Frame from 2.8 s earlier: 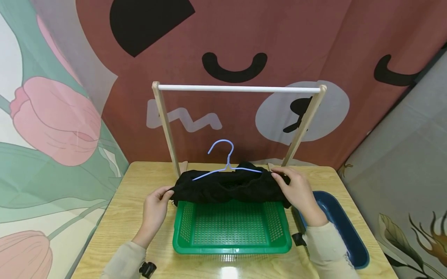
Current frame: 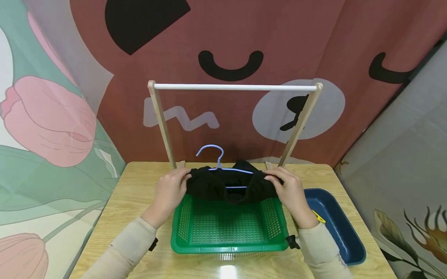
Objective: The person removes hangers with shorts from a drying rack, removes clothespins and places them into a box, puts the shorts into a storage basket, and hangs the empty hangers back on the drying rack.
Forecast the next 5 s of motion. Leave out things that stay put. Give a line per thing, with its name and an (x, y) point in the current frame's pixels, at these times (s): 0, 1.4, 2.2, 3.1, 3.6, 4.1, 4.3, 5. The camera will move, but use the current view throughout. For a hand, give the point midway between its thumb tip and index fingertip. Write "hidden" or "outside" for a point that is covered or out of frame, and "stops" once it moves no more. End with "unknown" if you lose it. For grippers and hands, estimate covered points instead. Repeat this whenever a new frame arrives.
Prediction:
light blue wire hanger: (221, 174) (213, 171) stops
left hand: (192, 174) (185, 171) stops
right hand: (266, 176) (272, 177) (291, 178) (292, 186) (289, 189) stops

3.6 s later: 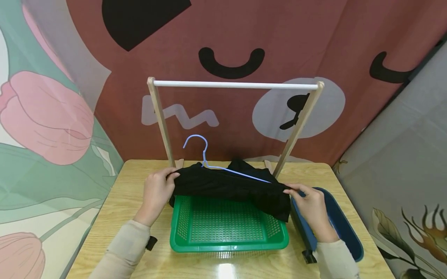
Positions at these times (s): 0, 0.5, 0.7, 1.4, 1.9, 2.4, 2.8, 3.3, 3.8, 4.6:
black shorts: (231, 186) (231, 186) (231, 186) (231, 186) (230, 185) (232, 186) (234, 189) (236, 192) stops
light blue wire hanger: (207, 171) (209, 172) (209, 171) (208, 170) (209, 168) (215, 171) (219, 174) (223, 178) stops
left hand: (180, 172) (182, 173) (183, 173) (182, 171) (183, 170) (188, 171) (193, 173) (196, 174) stops
right hand: (289, 189) (286, 193) (286, 193) (289, 192) (281, 197) (263, 205) (246, 219) (240, 227) (238, 228) (238, 211)

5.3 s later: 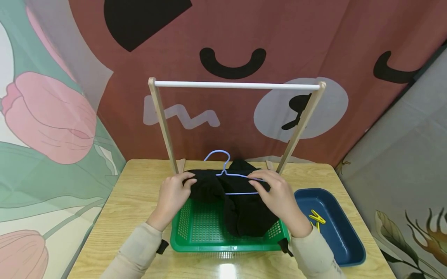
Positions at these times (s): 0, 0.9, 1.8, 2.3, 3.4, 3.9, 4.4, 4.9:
light blue wire hanger: (225, 183) (229, 183) (235, 182) (242, 181) (260, 179) (272, 180) stops
left hand: (198, 179) (201, 179) (200, 173) (191, 171) (173, 170) (178, 178) (195, 195) (205, 212)
right hand: (251, 181) (252, 178) (260, 176) (266, 175) (286, 176) (300, 176) (299, 176) (295, 177)

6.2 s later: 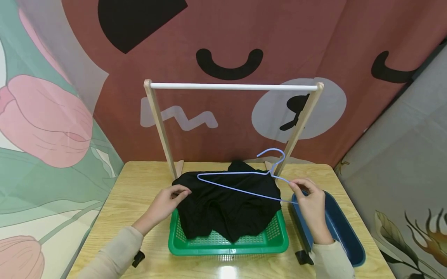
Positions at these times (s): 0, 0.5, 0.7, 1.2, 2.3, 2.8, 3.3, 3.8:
light blue wire hanger: (266, 184) (266, 185) (266, 185) (263, 184) (251, 173) (244, 162) (247, 141) (247, 122)
left hand: (191, 193) (170, 179) (165, 172) (160, 148) (167, 132) stops
right hand: (292, 182) (292, 183) (291, 183) (289, 182) (277, 168) (271, 153) (275, 127) (274, 107)

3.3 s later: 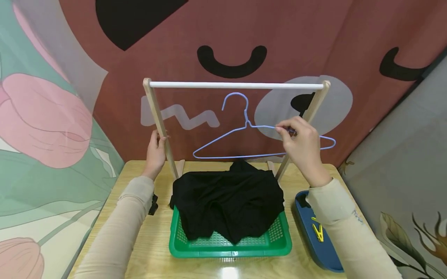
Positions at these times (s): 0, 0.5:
light blue wire hanger: (250, 142) (250, 122)
right hand: (279, 127) (278, 106)

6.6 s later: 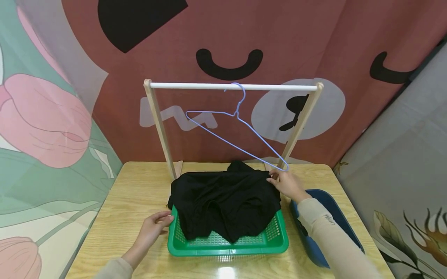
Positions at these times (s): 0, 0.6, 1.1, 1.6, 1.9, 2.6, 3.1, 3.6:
black shorts: (226, 203) (226, 203) (226, 203) (226, 202) (226, 203) (218, 206) stops
right hand: (270, 178) (271, 179) (259, 189) (245, 211) (243, 221) (238, 233) (222, 230) (213, 201)

